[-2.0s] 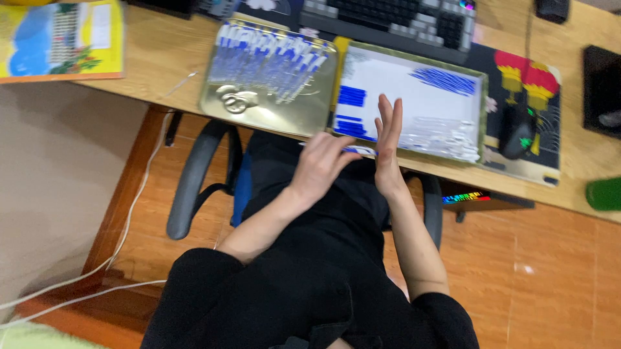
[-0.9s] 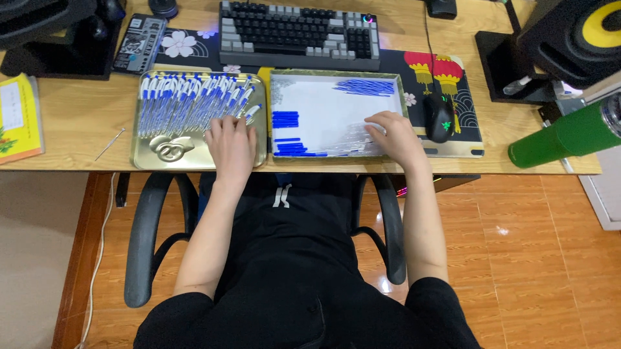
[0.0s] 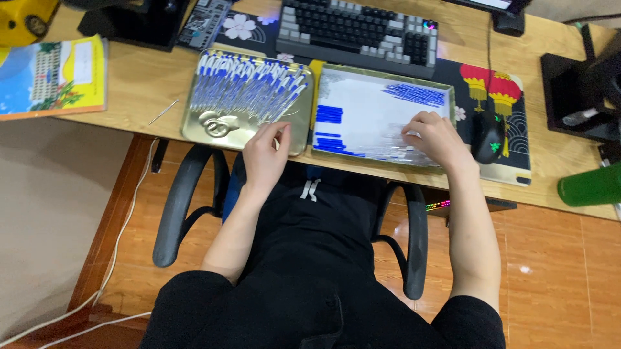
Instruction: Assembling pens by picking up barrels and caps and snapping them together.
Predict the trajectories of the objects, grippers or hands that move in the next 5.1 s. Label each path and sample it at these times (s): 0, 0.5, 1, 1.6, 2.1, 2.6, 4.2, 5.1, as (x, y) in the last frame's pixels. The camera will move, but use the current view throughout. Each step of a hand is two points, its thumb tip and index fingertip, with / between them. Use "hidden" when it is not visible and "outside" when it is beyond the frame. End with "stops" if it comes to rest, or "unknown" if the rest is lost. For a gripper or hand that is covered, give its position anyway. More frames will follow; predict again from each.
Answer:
clear pen barrel with white clip: (400, 136) (302, 199) (287, 154) (293, 156) (300, 155) (273, 262) (330, 216) (341, 156)
small metal spring: hidden hidden hidden hidden (372, 101) (419, 134) hidden hidden
left hand: (288, 130)/(291, 127) (314, 152)/(333, 166) (291, 136)/(302, 138) (295, 137)/(308, 139) (312, 153)/(317, 148) (309, 213)/(306, 244) (403, 196)/(389, 125) (348, 153)/(354, 156)
right hand: (406, 138)/(405, 134) (309, 197)/(299, 189) (325, 106)/(329, 88) (326, 99)/(330, 92) (379, 99)/(374, 98) (429, 126)/(420, 127) (441, 332)/outside (357, 148)/(360, 144)

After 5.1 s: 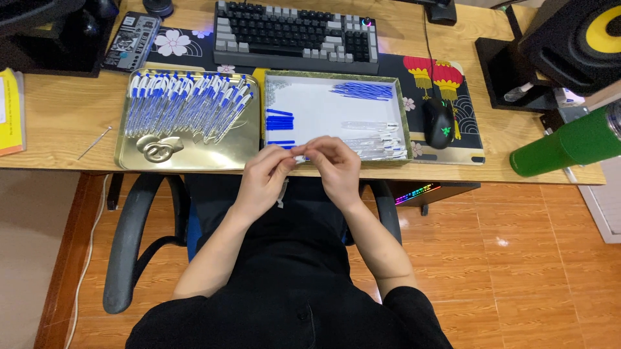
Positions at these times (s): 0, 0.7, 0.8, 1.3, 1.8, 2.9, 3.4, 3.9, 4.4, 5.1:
clear pen barrel with white clip: (288, 161) (279, 155) (279, 154) (275, 147) (280, 130) (281, 146) (277, 149) (280, 147) (271, 143) (271, 143)
thin blue ink refill: hidden hidden hidden hidden hidden (349, 117) (333, 122) (328, 125) hidden hidden
left hand: (294, 156)/(302, 158) (291, 150)/(294, 144) (292, 150)/(294, 143) (289, 144)/(291, 137) (291, 129)/(290, 122) (297, 143)/(296, 133) (294, 145)/(293, 136) (296, 145)/(297, 137) (288, 139)/(287, 129) (287, 138)/(287, 129)
right hand: (302, 150)/(305, 146) (300, 133)/(304, 132) (299, 132)/(304, 130) (291, 134)/(296, 131) (365, 95)/(367, 100) (339, 119)/(332, 116) (322, 127)/(316, 127) (315, 131)/(310, 129) (293, 146)/(290, 141) (299, 149)/(300, 147)

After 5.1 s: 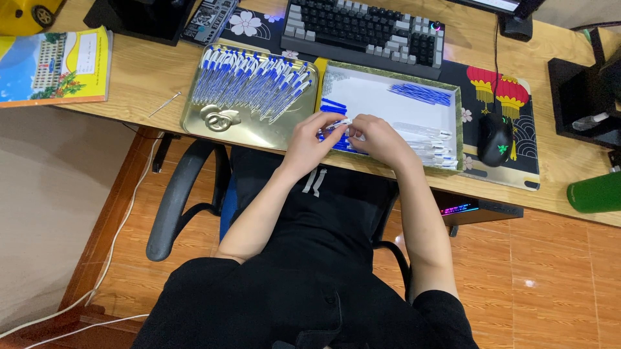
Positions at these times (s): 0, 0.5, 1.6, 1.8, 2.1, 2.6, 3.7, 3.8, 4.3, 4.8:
clear pen barrel with white clip: (328, 128) (325, 128) (334, 134) (334, 136) (336, 137) (333, 134) (340, 132) (341, 131) (333, 125) (341, 137)
blue pen plunger cap: hidden (357, 132) (376, 122) (373, 124) (372, 123) (368, 123) (369, 129) (367, 129) (364, 125) hidden
left hand: (345, 126)/(347, 117) (342, 127)/(344, 119) (351, 132)/(353, 123) (351, 133)/(355, 125) (351, 133)/(355, 125) (349, 132)/(354, 126) (348, 135)/(353, 122) (346, 134)/(350, 123) (338, 127)/(341, 121) (355, 138)/(359, 124)
right hand: (350, 140)/(351, 139) (363, 137)/(357, 126) (376, 123)/(375, 114) (373, 126)/(371, 117) (369, 126)/(371, 115) (380, 118)/(388, 90) (354, 126)/(353, 126) (356, 124)/(355, 126) (390, 111)/(377, 108) (378, 122)/(389, 88)

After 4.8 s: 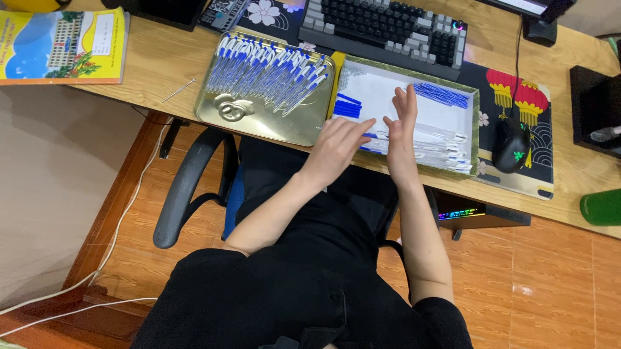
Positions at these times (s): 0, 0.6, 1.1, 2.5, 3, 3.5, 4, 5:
clear pen barrel with white clip: (357, 135) (360, 133) (354, 122) (370, 133) (311, 105) (308, 84) (314, 88) (313, 93)
blue pen plunger cap: hidden hidden (386, 122) (401, 136) (337, 94) hidden hidden hidden
clear pen barrel with white clip: hidden hidden hidden hidden hidden hidden (428, 124) (294, 105)
left hand: (370, 136)/(377, 123) (369, 135)/(372, 123) (359, 127)/(359, 118) (377, 138)/(379, 124) (322, 107)/(316, 104) (317, 94)/(314, 92) (322, 88)/(319, 90) (297, 93)/(308, 102)
right hand: (397, 122)/(410, 87) (402, 122)/(408, 86) (429, 116)/(431, 84) (437, 125)/(445, 84) (519, 112)/(522, 88) (467, 98)/(463, 93) (425, 124)/(427, 121) (362, 86)/(351, 80)

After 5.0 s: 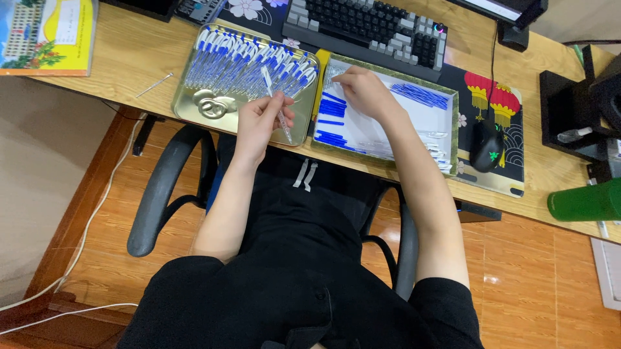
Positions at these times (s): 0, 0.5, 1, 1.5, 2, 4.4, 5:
clear pen barrel with white clip: (277, 105) (287, 113) (316, 127) (324, 135) (319, 137) (319, 129) (324, 126)
small metal spring: hidden hidden (371, 87) (357, 128) (351, 126) hidden hidden
left hand: (280, 93)/(291, 102) (294, 101)/(301, 107) (321, 133)/(323, 122) (331, 140)/(330, 132) (329, 141)/(328, 132) (328, 133)/(329, 122) (328, 133)/(330, 119)
right hand: (345, 86)/(334, 80) (349, 91)/(345, 91) (367, 94)/(369, 82) (354, 131)/(357, 124) (350, 128)/(354, 123) (529, 327)/(513, 237) (420, 104)/(425, 107)

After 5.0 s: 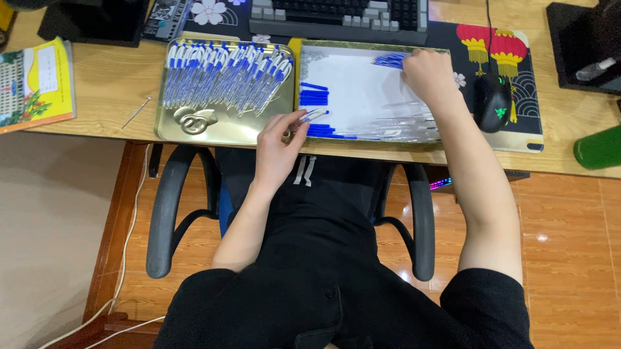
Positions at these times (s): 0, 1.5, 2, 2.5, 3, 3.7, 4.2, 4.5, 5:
clear pen barrel with white clip: (302, 119) (306, 115) (310, 120) (283, 111) (288, 114) (305, 126) (308, 130) (310, 129) (314, 129)
thin blue ink refill: hidden (404, 89) (376, 97) hidden hidden hidden hidden hidden hidden
blue pen plunger cap: hidden hidden hidden (312, 90) (321, 86) (363, 108) (353, 116) (351, 117) (346, 122)
left hand: (306, 125)/(307, 110) (318, 118)/(316, 109) (325, 123)/(323, 114) (294, 112)/(291, 105) (297, 116)/(295, 107) (317, 125)/(317, 118) (324, 129)/(324, 119) stops
right hand: (411, 70)/(417, 73) (416, 80)/(413, 71) (386, 89)/(387, 85) (325, 90)/(321, 86) (330, 97)/(326, 90) (369, 106)/(367, 98) (355, 115)/(355, 107) (352, 118)/(351, 109) (345, 122)/(344, 116)

